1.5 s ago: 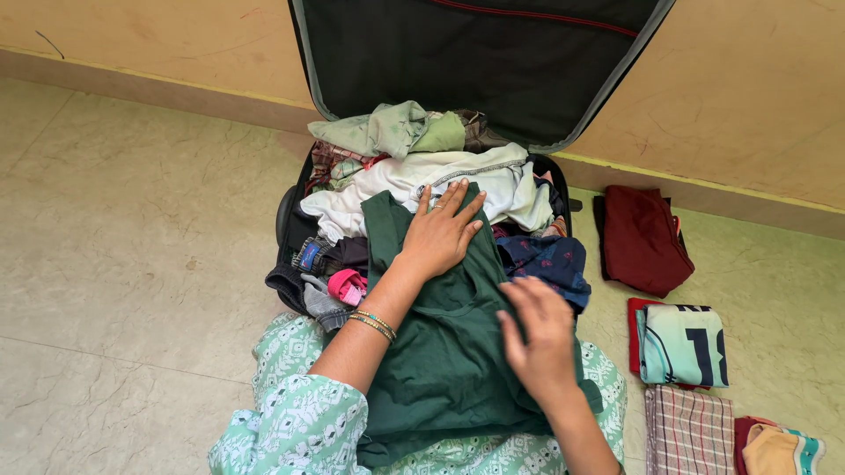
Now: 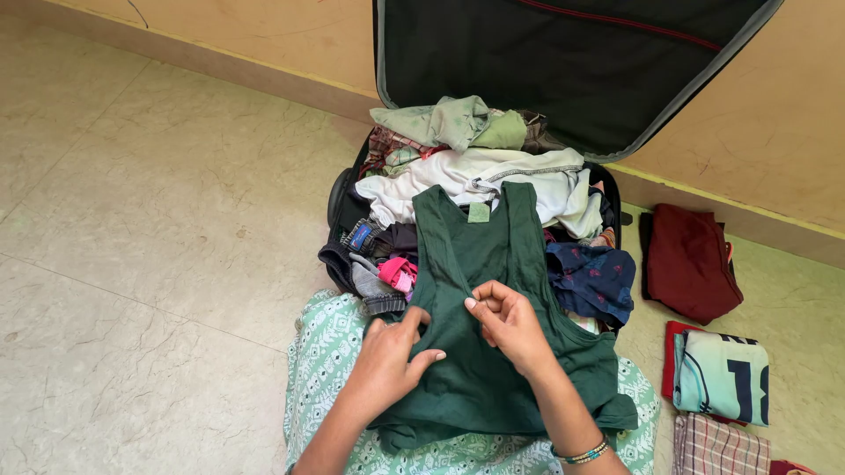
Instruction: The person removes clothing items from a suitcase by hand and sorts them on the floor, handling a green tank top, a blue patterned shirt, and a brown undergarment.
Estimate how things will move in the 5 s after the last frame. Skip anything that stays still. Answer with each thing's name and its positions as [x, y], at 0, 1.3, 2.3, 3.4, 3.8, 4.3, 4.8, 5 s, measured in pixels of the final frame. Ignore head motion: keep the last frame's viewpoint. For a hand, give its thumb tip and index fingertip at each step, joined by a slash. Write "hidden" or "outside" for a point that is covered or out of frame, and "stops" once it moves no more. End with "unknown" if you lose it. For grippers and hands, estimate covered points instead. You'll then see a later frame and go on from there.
left hand: [438, 351]/[422, 324] [380, 379]/[382, 342] [381, 383]/[386, 338] [356, 343]/[337, 349] [352, 349]/[349, 319] [488, 369]/[515, 342] [516, 391]/[540, 364] [517, 392]/[540, 365]
right hand: [469, 302]/[471, 303] [592, 353]/[592, 331] [639, 354]/[637, 342] [627, 352]/[628, 344] [620, 376]/[632, 350] [598, 300]/[600, 287] [537, 321]/[548, 319] [535, 318]/[546, 309]

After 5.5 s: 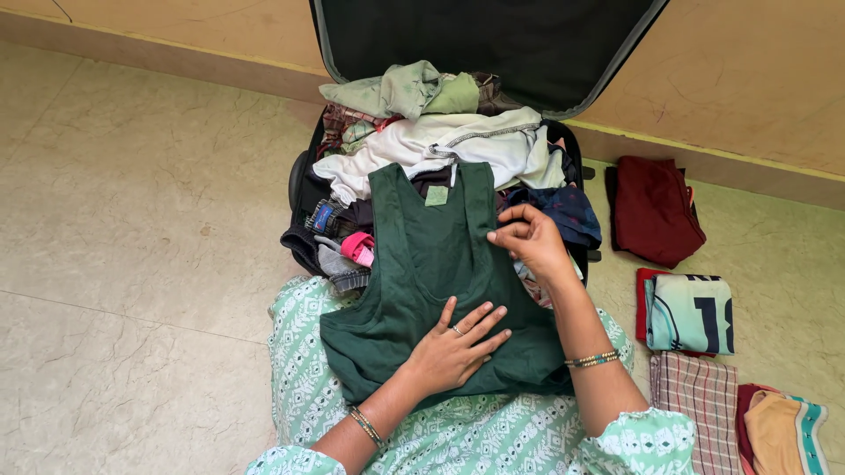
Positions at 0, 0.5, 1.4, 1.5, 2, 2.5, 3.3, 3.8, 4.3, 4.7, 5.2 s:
left hand: [486, 355]/[508, 331] [484, 362]/[504, 338] [501, 303]/[487, 251] [501, 302]/[487, 250] [500, 301]/[486, 250] [500, 299]/[486, 249] [499, 296]/[492, 250] [475, 210]/[489, 168] [473, 210]/[487, 173] [481, 200]/[493, 191] [478, 190]/[480, 186]
right hand: [494, 238]/[502, 220] [484, 195]/[480, 179] [510, 288]/[517, 281] [509, 289]/[516, 287] [500, 259]/[500, 241] [501, 256]/[492, 221] [489, 197]/[489, 183] [489, 194]/[489, 188] [484, 216]/[487, 209] [488, 210]/[486, 211] [494, 238]/[495, 235]

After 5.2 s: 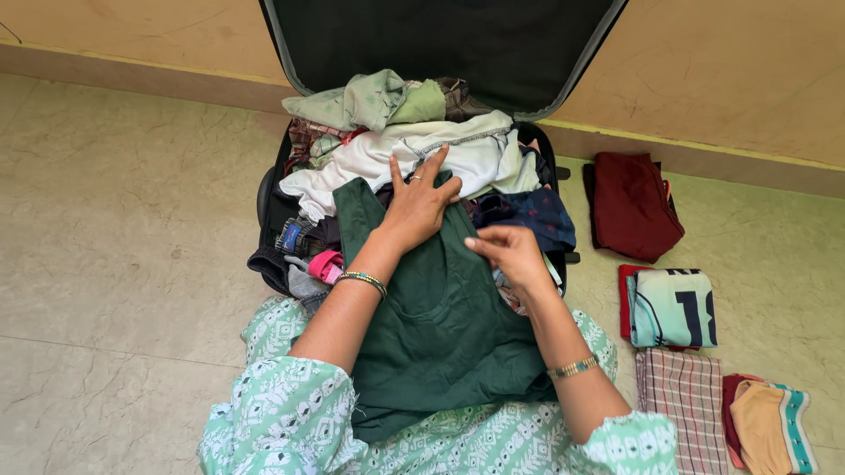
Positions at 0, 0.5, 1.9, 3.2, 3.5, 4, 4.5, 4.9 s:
dark green tank top: [429, 317] [432, 317] [423, 327] [426, 322] [426, 327] stops
left hand: [450, 197]/[452, 193] [450, 197]/[451, 191] [436, 285]/[436, 266] [450, 221]/[425, 201] [417, 181]/[404, 160] [346, 270]/[344, 261] [399, 340]/[379, 300] [398, 341]/[379, 303]
right hand: [469, 244]/[471, 241] [499, 314]/[502, 306] [474, 256]/[468, 240] [456, 301]/[447, 301] [454, 303]/[445, 301] [410, 281]/[407, 271] [389, 297]/[392, 302] [376, 255]/[377, 245]

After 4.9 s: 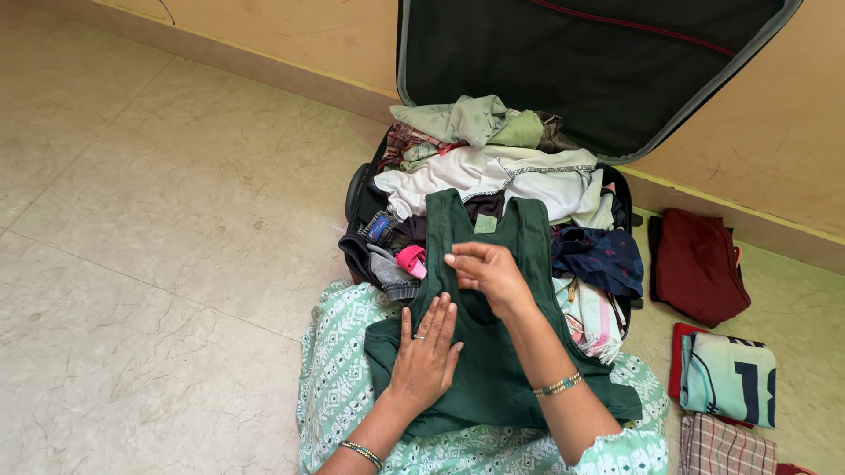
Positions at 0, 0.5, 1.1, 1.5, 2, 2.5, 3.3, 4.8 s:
dark green tank top: [486, 339] [481, 334] [482, 338] [488, 337] [503, 336] [521, 295] [502, 301] [474, 303]
left hand: [457, 346]/[450, 305] [459, 345]/[459, 307] [453, 334]/[456, 304] [442, 217]/[419, 187] [440, 197]/[437, 190] [445, 134]/[435, 92] [370, 281]/[370, 280] [347, 281]/[348, 284]
right hand: [452, 259]/[451, 251] [457, 201]/[457, 194] [489, 190]/[495, 179] [543, 221]/[547, 202] [586, 220]/[581, 210] [672, 158]/[700, 117] [623, 324]/[626, 303] [592, 319]/[593, 324]

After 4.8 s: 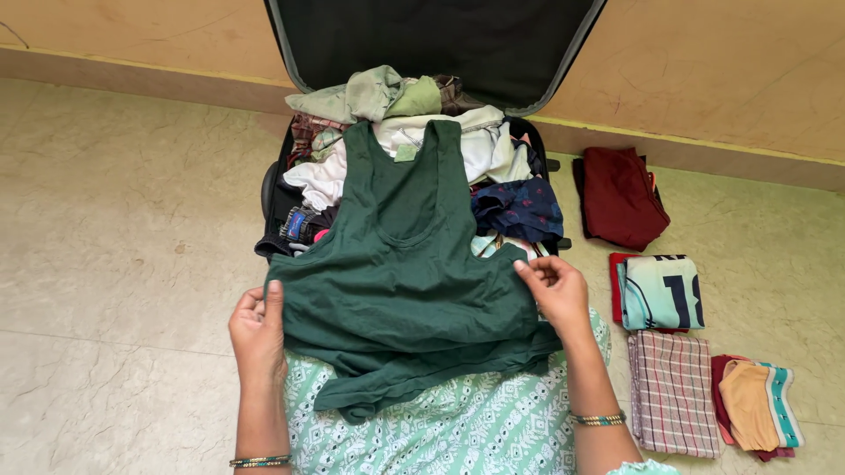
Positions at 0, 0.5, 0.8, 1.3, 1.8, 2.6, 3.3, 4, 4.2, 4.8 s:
dark green tank top: [409, 277] [418, 276] [452, 259] [516, 291] [476, 233] [457, 262] [492, 251] [455, 268] [429, 211] [427, 219]
left hand: [276, 285]/[280, 288] [296, 284]/[305, 291] [226, 266]/[251, 274] [176, 221]/[209, 237] [261, 137]/[287, 148] [303, 231]/[319, 219] [141, 258]/[186, 218] [221, 155]/[203, 111] [243, 135]/[233, 61] [373, 305]/[359, 283]
right hand: [524, 266]/[527, 269] [530, 274]/[532, 272] [659, 231]/[665, 227] [797, 245]/[804, 244] [649, 166]/[655, 137] [647, 209]/[635, 197] outside/[841, 211] [693, 137]/[713, 137] [592, 120]/[597, 95] [484, 303]/[492, 287]

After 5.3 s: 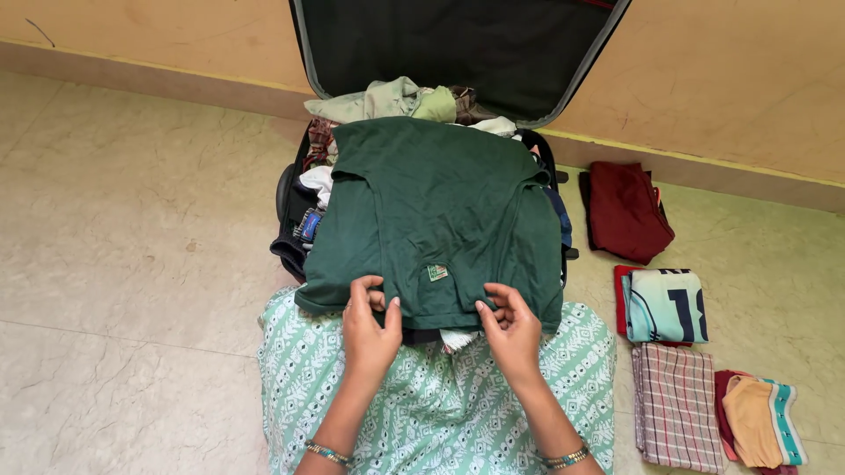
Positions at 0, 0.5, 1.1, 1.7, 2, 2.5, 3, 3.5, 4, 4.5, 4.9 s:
dark green tank top: [436, 224] [441, 236] [433, 233] [435, 239] [448, 260] [448, 282] [446, 284] [438, 280] [438, 282] [441, 280] [443, 276]
left hand: [395, 300]/[379, 280] [361, 321]/[344, 304] [316, 304]/[309, 298] [308, 301]/[299, 303] [287, 334]/[273, 341] [321, 368]/[315, 375] [321, 204]/[300, 203] [307, 191]/[296, 176] [328, 203]/[308, 190] [324, 202]/[309, 174] [320, 195]/[321, 176]
right hand: [480, 304]/[488, 287] [505, 324]/[519, 305] [560, 311]/[564, 302] [566, 315]/[568, 321] [618, 317]/[620, 310] [594, 325]/[598, 315] [548, 196]/[549, 185] [565, 186]/[565, 182] [541, 200]/[554, 195] [553, 208]/[552, 183] [566, 193]/[561, 172]

